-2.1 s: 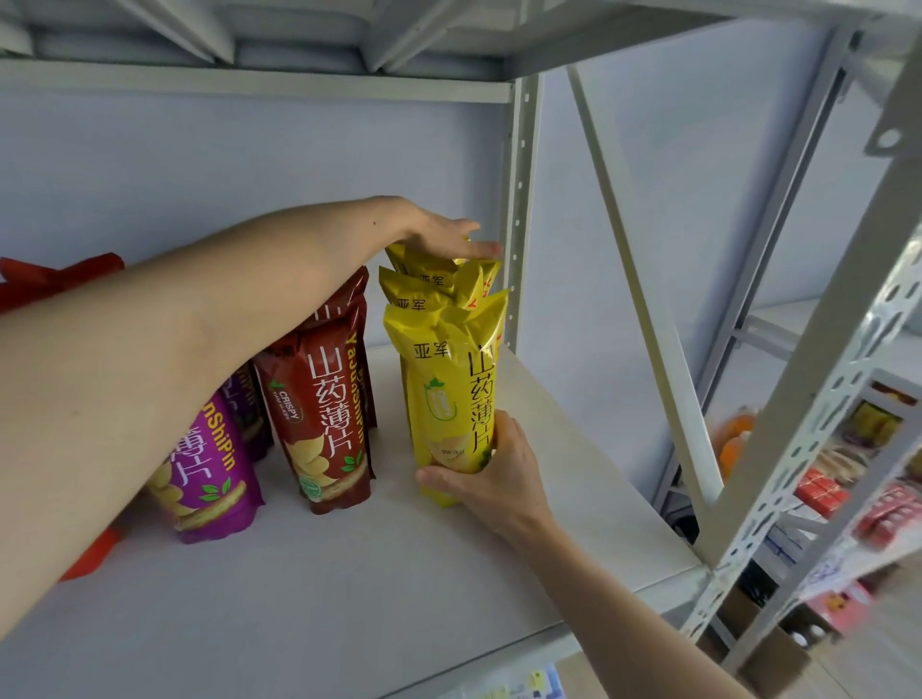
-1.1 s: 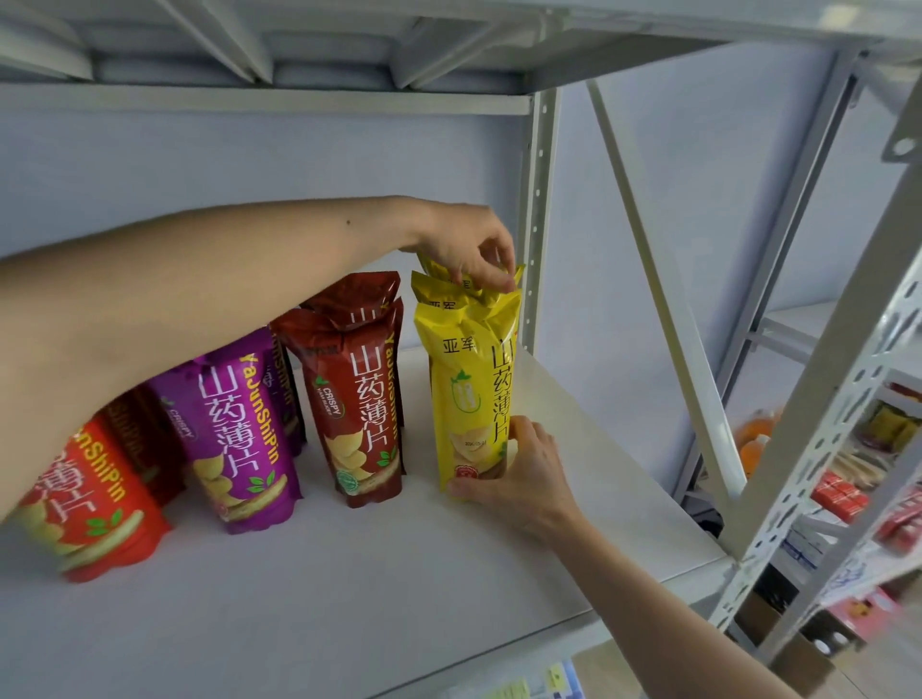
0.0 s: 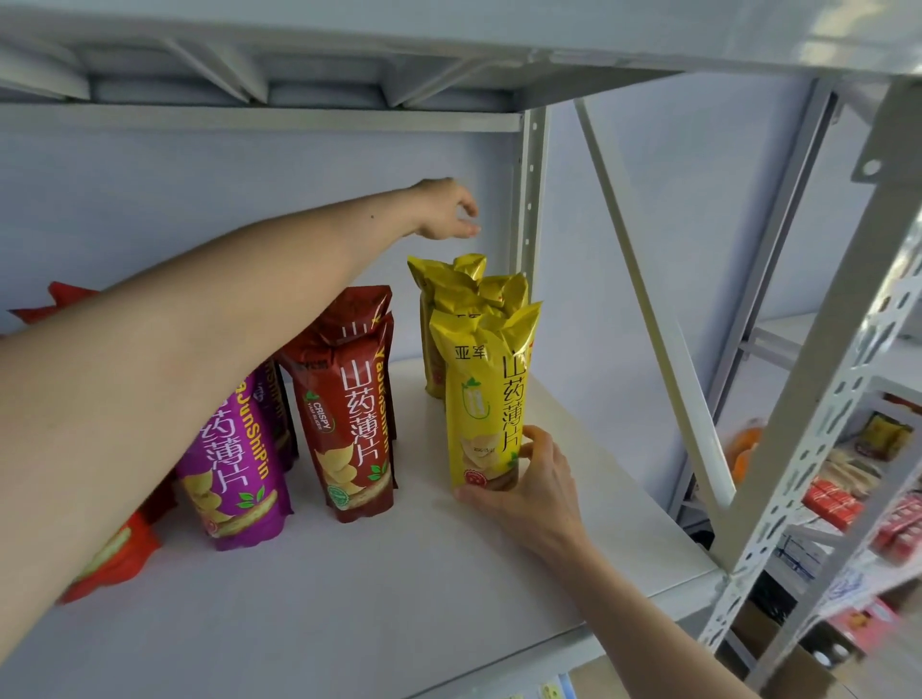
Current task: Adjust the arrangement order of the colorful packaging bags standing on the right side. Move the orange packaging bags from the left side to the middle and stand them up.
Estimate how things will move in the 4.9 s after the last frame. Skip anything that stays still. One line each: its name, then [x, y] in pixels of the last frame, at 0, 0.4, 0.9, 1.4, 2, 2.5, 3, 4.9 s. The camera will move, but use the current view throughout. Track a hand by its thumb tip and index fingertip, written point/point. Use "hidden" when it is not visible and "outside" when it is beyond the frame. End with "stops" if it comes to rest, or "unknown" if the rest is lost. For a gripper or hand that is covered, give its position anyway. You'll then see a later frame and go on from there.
yellow yam chip bag: [438, 295] [446, 280] [455, 274] [447, 304] [447, 304] [447, 304] [447, 304] hidden
left hand: [479, 229]/[473, 213] [480, 265]/[468, 249] [488, 275]/[468, 270] [470, 231]/[446, 208] [381, 326]/[378, 277] [360, 369]/[372, 307] [283, 338]/[279, 278] outside
right hand: [455, 489]/[519, 423] [456, 489]/[517, 422] [457, 487]/[513, 421] [462, 481]/[508, 447] [415, 505]/[450, 494] [329, 502]/[391, 465] [313, 539]/[332, 521] outside

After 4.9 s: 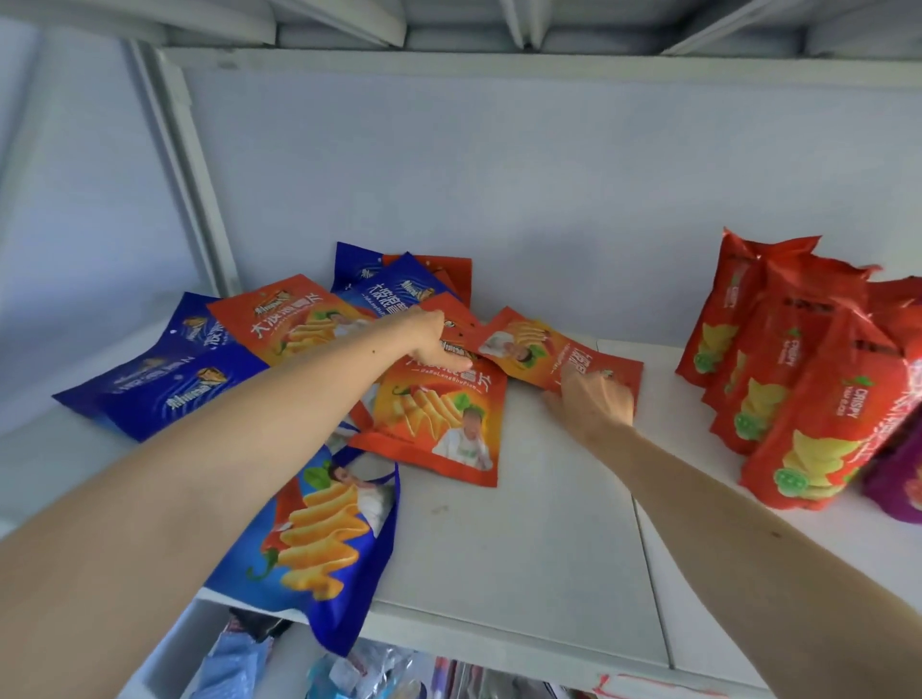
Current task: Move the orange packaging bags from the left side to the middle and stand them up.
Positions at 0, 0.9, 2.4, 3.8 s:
orange wavy chip bag: [555, 360] [566, 348] [529, 360] [603, 338]
orange wavy chip bag: [436, 396] [430, 395] [536, 226] [620, 237]
left hand: [454, 367]/[435, 334] [448, 369]/[424, 281] [487, 201]/[491, 222] [592, 345]/[563, 310]
right hand: [553, 385]/[570, 376] [584, 341]/[585, 341] [583, 327]/[578, 337] [600, 349]/[651, 314]

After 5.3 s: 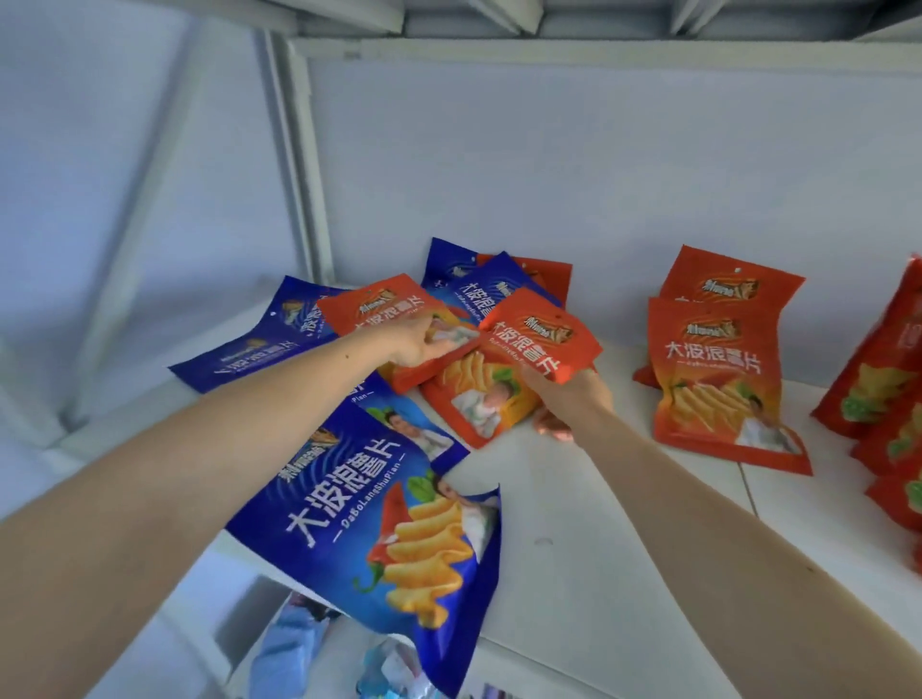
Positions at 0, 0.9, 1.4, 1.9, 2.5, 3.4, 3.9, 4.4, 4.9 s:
orange wavy chip bag: [396, 324] [467, 332] [530, 328] [629, 366] [725, 447] [739, 448] [734, 440] [741, 415] [741, 415]
orange wavy chip bag: [511, 368] [551, 355] [648, 323] [662, 231] [734, 329] [734, 322] [731, 329] stops
blue wavy chip bag: [487, 290] [487, 290] [487, 290] [487, 290] [487, 290] [487, 290] [487, 290] [478, 318] [470, 318]
left hand: [460, 343]/[433, 316] [488, 349]/[420, 320] [498, 367]/[503, 296] [594, 402]/[600, 361] [727, 414]/[700, 387] [735, 404]/[702, 374] [658, 339]/[609, 301] [473, 329]/[456, 293] [464, 319]/[454, 284]
right hand: [522, 366]/[544, 393] [551, 369]/[587, 353] [682, 337]/[670, 332] [680, 313]/[697, 318] [754, 390]/[778, 401] [750, 382]/[778, 401] [733, 331]/[761, 331] [551, 345]/[584, 340] [527, 340]/[557, 354]

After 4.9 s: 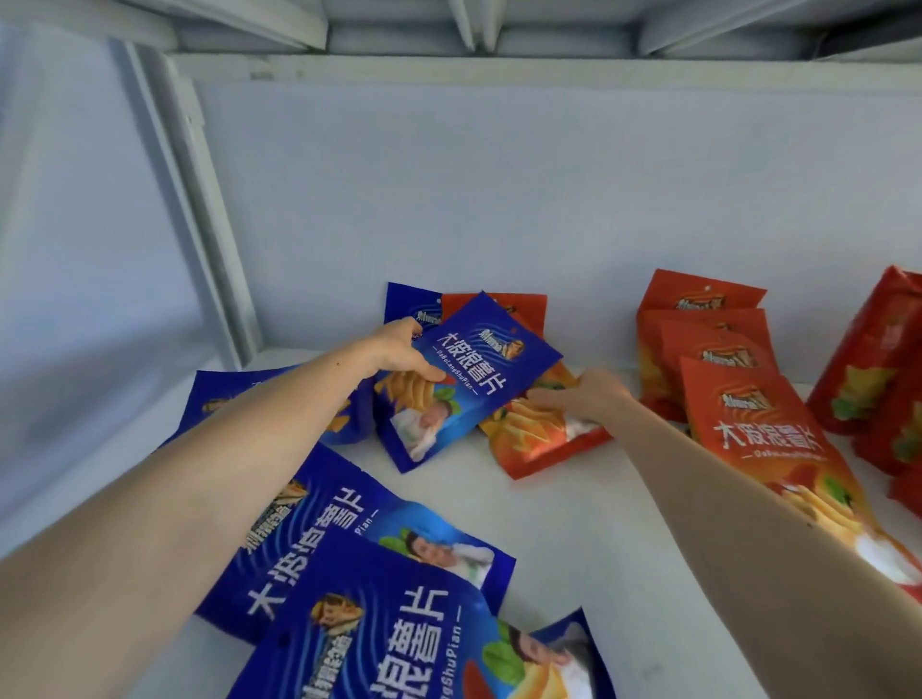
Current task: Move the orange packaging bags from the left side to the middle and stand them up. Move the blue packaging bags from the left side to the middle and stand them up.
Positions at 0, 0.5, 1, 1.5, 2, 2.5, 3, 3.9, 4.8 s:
orange wavy chip bag: [540, 427] [521, 395] [586, 349] [714, 429] [879, 596] [857, 615] [810, 556] [846, 541] [846, 541]
orange wavy chip bag: [516, 311] [516, 311] [601, 215] [716, 242] [800, 409] [782, 437] [772, 409] [781, 408] [781, 408]
blue wavy chip bag: [411, 641] [411, 641] [411, 641] [411, 641] [411, 641] [411, 641] [411, 641] [411, 641] [464, 557]
blue wavy chip bag: [353, 533] [353, 533] [353, 533] [353, 533] [353, 533] [353, 533] [353, 533] [353, 533] [315, 462]
blue wavy chip bag: [458, 378] [411, 365] [417, 377] [428, 382] stops
left hand: [448, 377]/[423, 335] [407, 358]/[369, 330] [497, 325]/[457, 301] [681, 343]/[654, 337] [833, 488]/[766, 483] [831, 521]/[722, 502] [813, 480]/[714, 450] [555, 556]/[479, 465] [364, 535]/[257, 492]
right hand: [528, 392]/[565, 404] [502, 388]/[530, 390] [578, 334]/[617, 323] [728, 421]/[747, 396] [901, 562]/outside outside [882, 531]/outside [663, 562]/[681, 499] [522, 693]/[538, 589]

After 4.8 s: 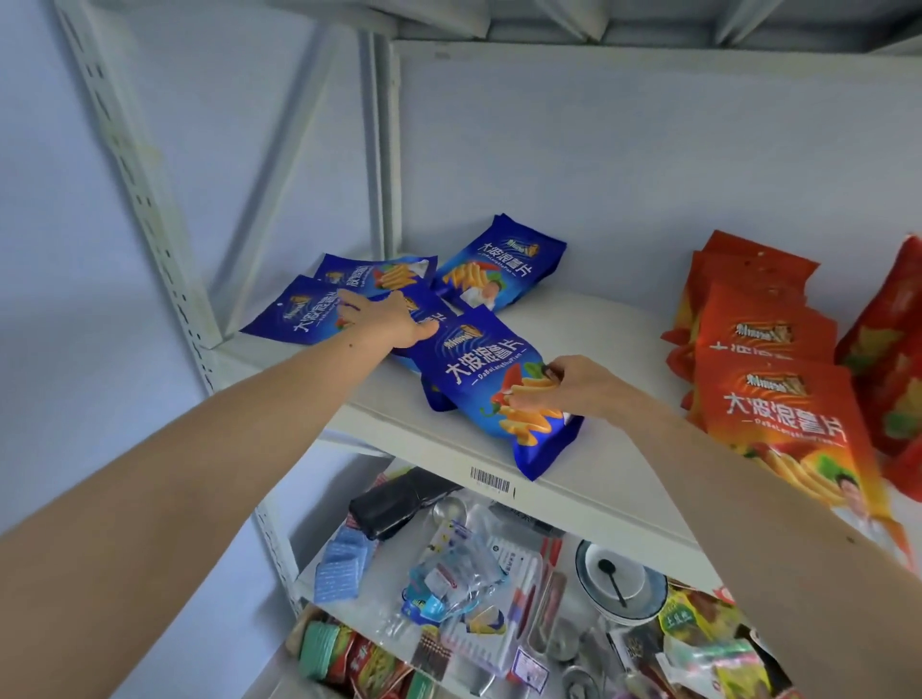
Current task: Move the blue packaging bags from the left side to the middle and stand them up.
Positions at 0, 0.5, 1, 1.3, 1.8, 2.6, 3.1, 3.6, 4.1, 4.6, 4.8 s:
blue wavy chip bag: [497, 382] [510, 362] [572, 318] [586, 308] [605, 280] [602, 280] [612, 269] stops
blue wavy chip bag: [421, 310] [480, 261] [556, 224] [595, 230] [626, 212] [625, 240] stops
blue wavy chip bag: [497, 268] [497, 268] [497, 268] [497, 268] [497, 268] [491, 255] [495, 264] [497, 278] [518, 269] [589, 332] [607, 363]
blue wavy chip bag: [511, 227] [511, 227] [511, 227] [511, 227] [511, 227] [511, 227] [523, 235] [508, 243] [520, 209] [593, 249] [616, 278]
left hand: [441, 326]/[391, 294] [472, 306]/[450, 253] [564, 269]/[506, 237] [592, 306]/[570, 273] [607, 280]/[596, 258] [544, 268]/[539, 238] [485, 259]/[470, 253] [508, 257]/[495, 273] [525, 244]/[520, 262] [593, 300]/[584, 309] [611, 325]/[597, 325]
right hand: [502, 399]/[534, 388] [508, 386]/[527, 364] [551, 339]/[608, 325] [568, 325]/[632, 321] [590, 302]/[650, 289] [584, 282]/[614, 261] [489, 276]/[518, 285] [523, 287]/[564, 269] [534, 268]/[571, 262] [564, 338]/[628, 318] [579, 355]/[648, 348]

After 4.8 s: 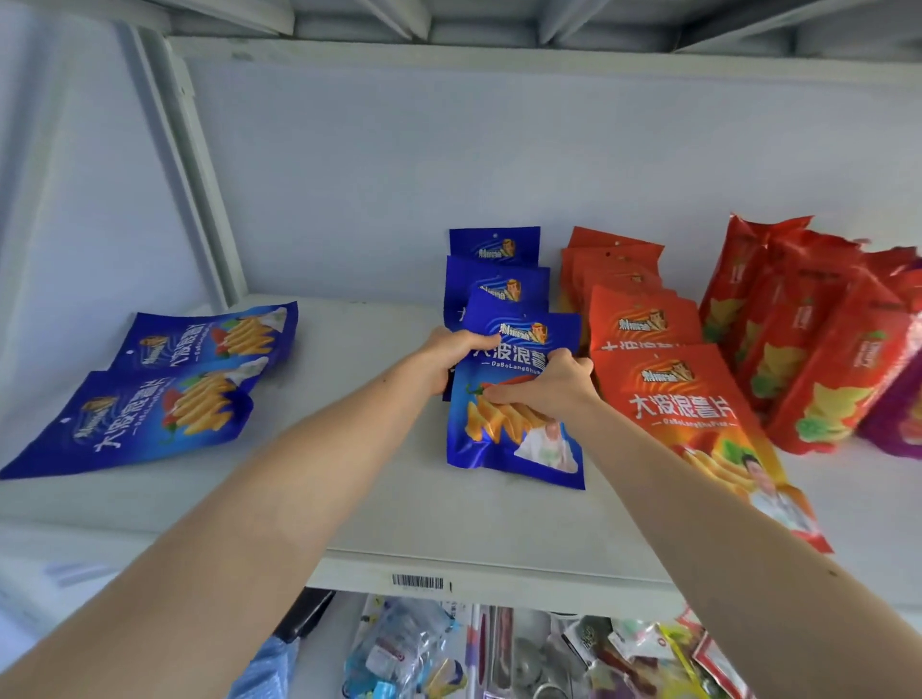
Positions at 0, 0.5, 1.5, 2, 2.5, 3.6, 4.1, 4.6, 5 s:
blue wavy chip bag: [497, 288] [503, 302] [507, 304] [507, 304] [507, 304] [507, 304] [507, 304] [507, 304] hidden
blue wavy chip bag: [209, 342] [209, 342] [192, 342] [218, 336] [337, 360] [343, 353] [342, 321] [370, 363] [497, 418]
blue wavy chip bag: [144, 418] [144, 418] [144, 418] [188, 409] [217, 413] [231, 379] [241, 311] [326, 242] [470, 310]
left hand: [507, 346]/[492, 346] [505, 350]/[484, 343] [300, 328]/[287, 322] [231, 356]/[227, 343] [264, 359]/[271, 361] [228, 391]/[211, 387] [228, 312]/[252, 317] [339, 307]/[335, 307] [482, 373]/[470, 378]
right hand: [482, 389]/[547, 361] [486, 398]/[546, 372] [317, 396]/[367, 359] [242, 355]/[290, 357] [319, 348]/[386, 337] [350, 355]/[380, 361] [371, 322]/[389, 336] [362, 342]/[443, 323] [503, 390]/[529, 406]

